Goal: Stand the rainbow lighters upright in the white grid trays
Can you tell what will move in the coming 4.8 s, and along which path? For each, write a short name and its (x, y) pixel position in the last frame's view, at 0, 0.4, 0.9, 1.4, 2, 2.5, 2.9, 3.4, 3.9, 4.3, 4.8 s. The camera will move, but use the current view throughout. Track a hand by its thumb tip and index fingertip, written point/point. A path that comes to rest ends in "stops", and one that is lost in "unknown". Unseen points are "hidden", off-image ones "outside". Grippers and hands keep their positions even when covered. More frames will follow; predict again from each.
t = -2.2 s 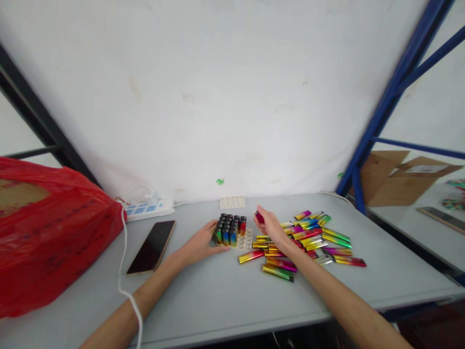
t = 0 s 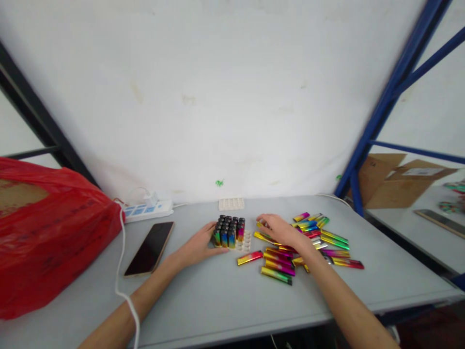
green and gold lighter: (264, 226) (257, 208) (256, 215) (257, 218) (263, 219) (257, 217) (249, 231) (243, 234) (240, 237) stops
silver and gold lighter: hidden hidden hidden hidden hidden hidden hidden hidden (282, 226) (272, 210) (263, 204)
right hand: (260, 227)/(256, 223) (263, 206)/(258, 200) (256, 216)/(254, 209) (249, 217)/(247, 211) (251, 214)/(264, 226) (251, 215)/(253, 223) (240, 234)/(248, 241) (241, 236)/(246, 237) (272, 224)/(267, 220) (268, 214)/(268, 213) (261, 210)/(264, 203)

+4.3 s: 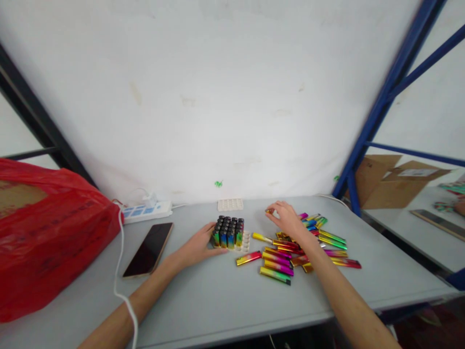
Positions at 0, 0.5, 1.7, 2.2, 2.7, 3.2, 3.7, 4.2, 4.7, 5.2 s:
silver and gold lighter: (271, 210) (262, 205) (255, 221) (243, 239) (240, 241) stops
red and gold lighter: (248, 258) (248, 258) (248, 258) (248, 258) (248, 258) (252, 252) (259, 220) (259, 221) (257, 220) (250, 226)
right hand: (267, 214)/(267, 214) (260, 210)/(263, 203) (248, 218)/(251, 228) (237, 240)/(242, 240) (234, 247)/(243, 244) (247, 258)/(252, 256) (250, 218)/(259, 224) (248, 217)/(258, 229) (250, 217)/(253, 226) (247, 224)/(251, 230)

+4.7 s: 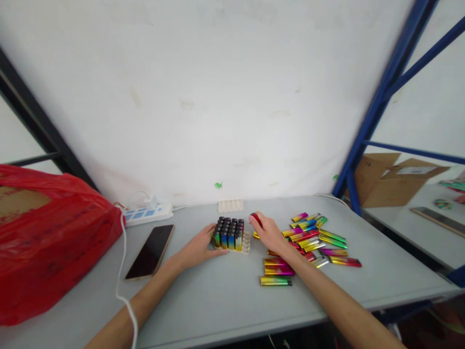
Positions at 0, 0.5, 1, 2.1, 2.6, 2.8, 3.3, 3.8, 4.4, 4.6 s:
red and gold lighter: (257, 220) (250, 227) (248, 227) (248, 227) (248, 227) (248, 227) (248, 227) (248, 227) (248, 227) hidden
silver and gold lighter: (259, 237) (261, 237) (262, 238) (254, 215) (257, 216) (259, 217) (261, 222) (259, 220) (251, 230) (248, 232)
right hand: (250, 217)/(254, 227) (247, 225)/(251, 231) (258, 239)/(257, 233) (253, 216)/(249, 210) (256, 211)/(253, 213) (253, 213)/(252, 215) (251, 219)/(263, 230) (251, 218)/(256, 226) (246, 231)/(250, 235) (244, 235)/(255, 239)

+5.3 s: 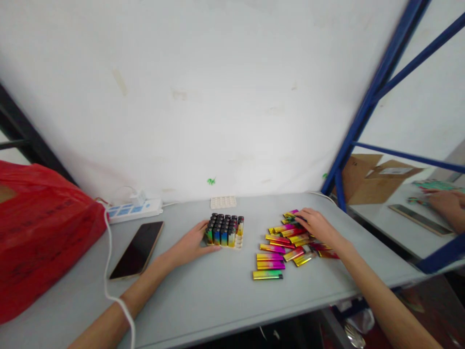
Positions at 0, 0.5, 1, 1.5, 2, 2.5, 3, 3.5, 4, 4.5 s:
blue and gold lighter: (296, 218) (264, 202) (255, 215) (249, 221) (242, 227) stops
magenta and gold lighter: (291, 213) (291, 213) (291, 213) (291, 213) (291, 213) (291, 213) (289, 214) (274, 202) (259, 211) (259, 217)
right hand: (297, 217)/(293, 218) (260, 191)/(261, 200) (251, 203)/(255, 222) unknown

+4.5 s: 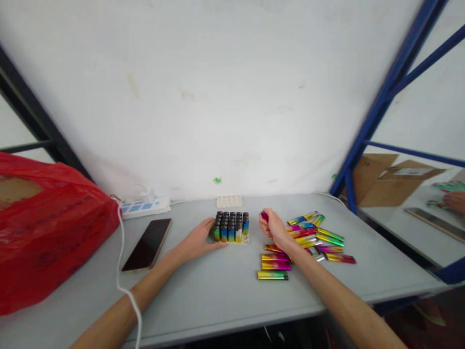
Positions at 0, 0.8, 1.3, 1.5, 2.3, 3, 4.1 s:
magenta and gold lighter: (265, 217) (251, 228) (246, 230) stops
silver and gold lighter: hidden hidden hidden (311, 215) (300, 209) (281, 208) (267, 212)
right hand: (261, 207)/(266, 222) (245, 224)/(248, 226) (240, 231)/(250, 235) (247, 223)/(261, 231) (301, 210)/(297, 202) (278, 201)/(279, 193) (258, 209)/(264, 221)

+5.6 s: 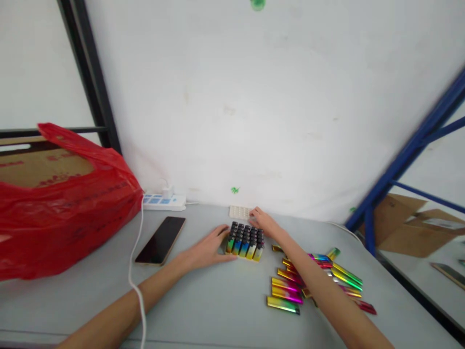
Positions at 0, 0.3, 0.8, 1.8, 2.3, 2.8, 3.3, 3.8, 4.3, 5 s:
white grid tray: (243, 252) (242, 253) (252, 235) (260, 226) stops
white grid tray: (240, 212) (247, 217) (281, 221) (255, 252) (265, 250) (263, 254) stops
silver and gold lighter: (258, 253) (257, 254) (262, 234) hidden hidden hidden hidden hidden hidden hidden
blue and gold lighter: (278, 249) (278, 249) (278, 249) (278, 244) (280, 218) (278, 226) (273, 230) (256, 237) (252, 235) (251, 234)
left hand: (235, 259)/(233, 231) (237, 261)/(236, 231) (246, 241)/(242, 221) (241, 267)/(242, 241) (254, 264)/(252, 242) (251, 269)/(249, 243) (248, 268)/(247, 242) (250, 270)/(250, 242) (250, 267)/(250, 242) (251, 266)/(249, 242)
right hand: (252, 222)/(249, 217) (258, 227)/(253, 223) (292, 233)/(285, 231) (285, 247)/(284, 246) (284, 212)/(284, 216) (270, 221)/(270, 230) (265, 225)/(268, 235) (254, 236)/(259, 242) (248, 239)/(252, 242) (300, 300)/(289, 287)

